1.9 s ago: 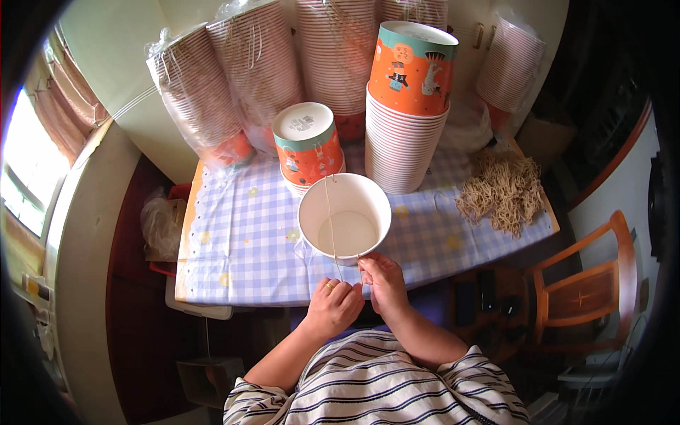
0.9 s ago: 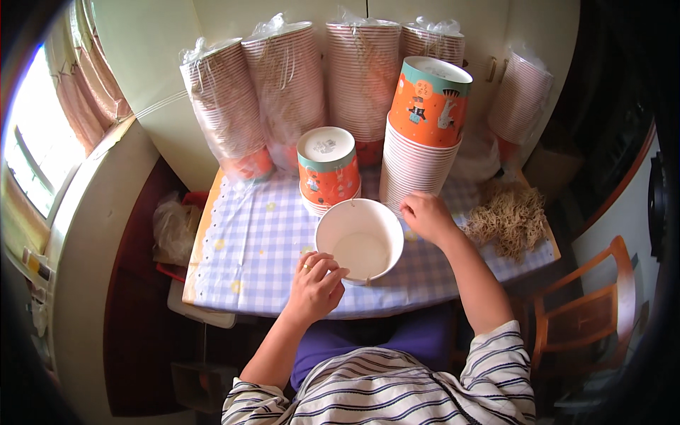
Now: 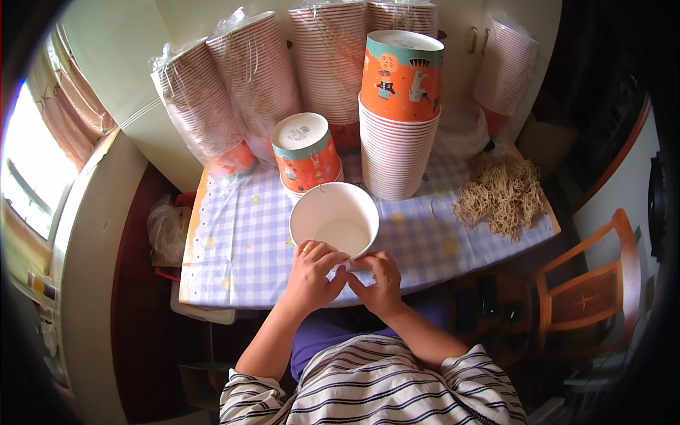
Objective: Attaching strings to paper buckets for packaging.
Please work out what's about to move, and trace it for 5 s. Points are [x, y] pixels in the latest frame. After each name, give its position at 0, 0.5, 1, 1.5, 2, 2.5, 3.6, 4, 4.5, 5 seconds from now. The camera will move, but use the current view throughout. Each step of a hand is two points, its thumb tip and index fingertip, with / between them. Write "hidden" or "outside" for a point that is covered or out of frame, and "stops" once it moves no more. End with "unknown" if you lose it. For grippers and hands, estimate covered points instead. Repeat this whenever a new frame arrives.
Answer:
orange and teal paper bucket: [334, 222] [334, 221] [334, 221] [334, 221] [334, 221] [331, 222] [310, 222] stops
piece of tan string: [350, 262] [349, 265] [348, 263] [351, 263] [353, 265] [348, 265] [339, 253] [344, 247] [346, 248] hidden
left hand: [342, 268]/[346, 259] [341, 265]/[345, 259] [345, 264]/[345, 261] [346, 266]/[355, 251] [346, 265]/[356, 253] [338, 270]/[348, 259] [325, 264]/[329, 256] [345, 253]/[339, 248] [343, 250]/[344, 238] [347, 251]/[350, 235]
right hand: [349, 273]/[360, 262] [353, 269]/[349, 269] [351, 266]/[351, 267] [351, 268]/[350, 267] [353, 269]/[352, 268] [359, 268]/[360, 266] [343, 252]/[344, 245] [343, 253]/[345, 249] stops

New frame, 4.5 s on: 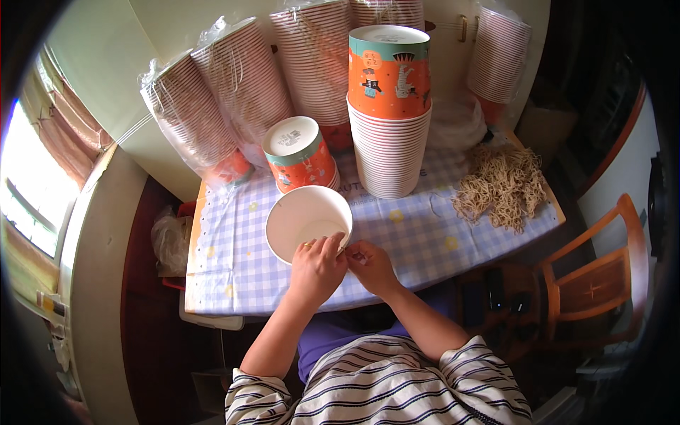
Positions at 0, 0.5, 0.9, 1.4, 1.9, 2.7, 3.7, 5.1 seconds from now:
orange and teal paper bucket: [309, 224] [308, 225] [306, 225] [305, 227] [329, 220] [282, 126] [296, 155] [297, 156]
piece of tan string: [344, 251] hidden hidden hidden [327, 209] [292, 155] [303, 177] [306, 178]
left hand: [341, 253]/[341, 241] [345, 255]/[347, 238] [343, 255]/[343, 237] [309, 263]/[309, 257] [312, 261]/[310, 254] [308, 252]/[307, 244] [313, 256]/[310, 248] [312, 256]/[309, 249]
right hand: [343, 257]/[344, 252] [343, 256]/[345, 253] [341, 256]/[343, 252] [345, 276]/[359, 259] [365, 252]/[371, 243] [318, 101]/[320, 102] [319, 133]/[320, 134] [317, 141]/[320, 141]

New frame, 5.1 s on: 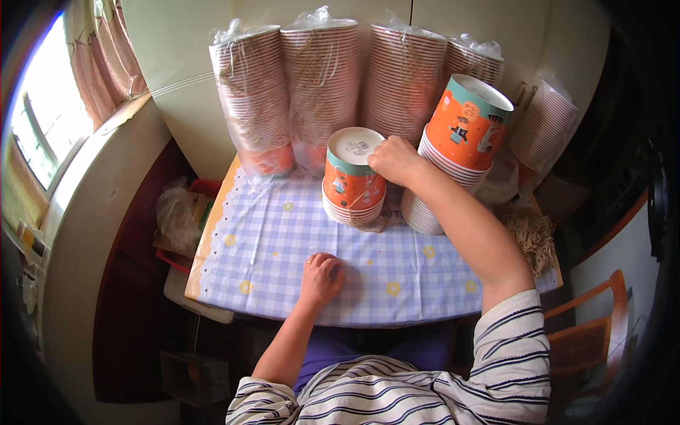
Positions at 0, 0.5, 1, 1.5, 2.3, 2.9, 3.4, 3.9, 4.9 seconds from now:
orange and teal paper bucket: [467, 123] [467, 123] [469, 122] [472, 110] [456, 232] [408, 271] stops
piece of tan string: hidden hidden hidden hidden hidden hidden [471, 249] [419, 323] [406, 327]
left hand: [340, 271]/[339, 263] [340, 271]/[339, 264] [338, 271]/[337, 263] [337, 270]/[336, 264] [374, 265]/[368, 249] [365, 254]/[367, 243] [362, 251]/[357, 240] [410, 327]/[417, 330] [386, 338]/[389, 342]
right hand: [379, 162]/[381, 162] [398, 165]/[396, 155] [485, 106]/[496, 93] [488, 90]/[496, 87] [494, 263]/[492, 260] [445, 277]/[442, 275] [453, 260]/[458, 261] [424, 315]/[426, 311] [474, 273]/[473, 267]

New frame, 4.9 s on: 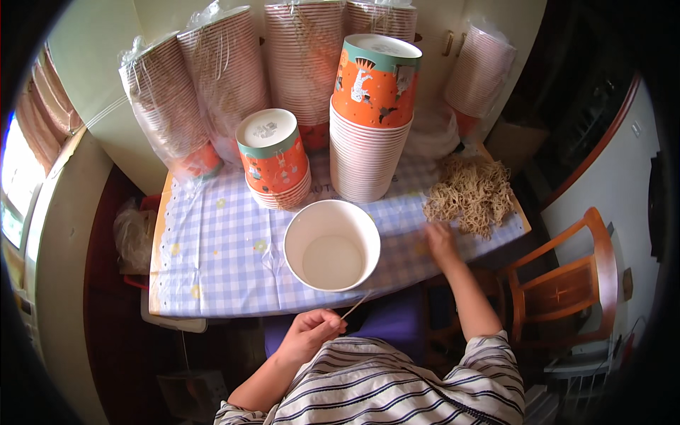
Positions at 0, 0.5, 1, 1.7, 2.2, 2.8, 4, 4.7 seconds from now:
piece of tan string: [359, 303] [357, 302] [351, 312] [353, 309] [355, 316] [342, 290] [304, 213] [304, 214]
left hand: [333, 319]/[338, 323] [336, 321]/[343, 326] [347, 311]/[357, 318] [350, 314]/[353, 314] [350, 323]/[350, 316] [335, 296]/[336, 288] [292, 222]/[296, 216] [298, 220]/[302, 216]
right hand: [426, 234]/[423, 228] [403, 288]/[397, 275] [360, 321]/[354, 310] [361, 312]/[360, 306] [360, 316]/[361, 311] [354, 289]/[350, 283] [312, 218]/[315, 218] [307, 218]/[312, 220]

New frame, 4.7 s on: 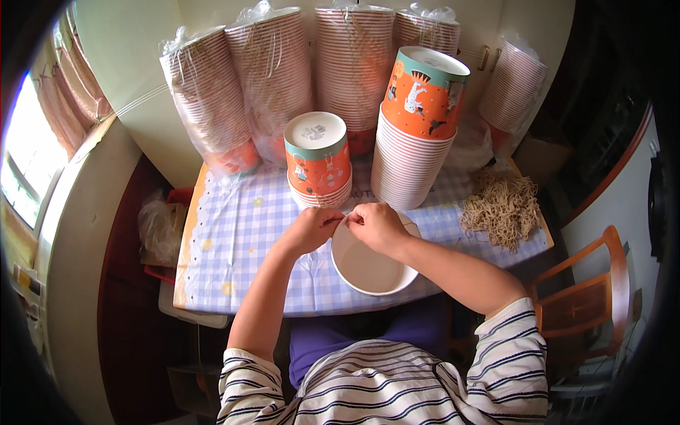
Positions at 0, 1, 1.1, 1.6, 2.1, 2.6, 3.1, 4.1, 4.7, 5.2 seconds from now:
orange and teal paper bucket: [375, 252] [389, 228] [390, 228] [391, 228] [391, 228] [388, 228] [382, 223] [375, 222] [381, 220] [381, 219]
piece of tan string: [346, 217] [364, 276] [364, 276] [360, 274] [365, 274] [365, 274] [369, 269] stops
left hand: [340, 223]/[343, 219] [332, 270]/[336, 273] [342, 274]/[346, 278] [355, 286]/[359, 286] [359, 292]/[358, 283] [359, 281]/[364, 266] [368, 278]/[365, 275] [367, 278]/[368, 282] [363, 280]/[360, 273] [363, 278]/[365, 272]
right hand: [349, 221]/[353, 223] [360, 292]/[358, 286] [356, 293]/[354, 287] [366, 290]/[370, 287] [370, 284]/[373, 280] [369, 289]/[372, 286] [373, 276]/[375, 271] [372, 274]/[366, 271] stops

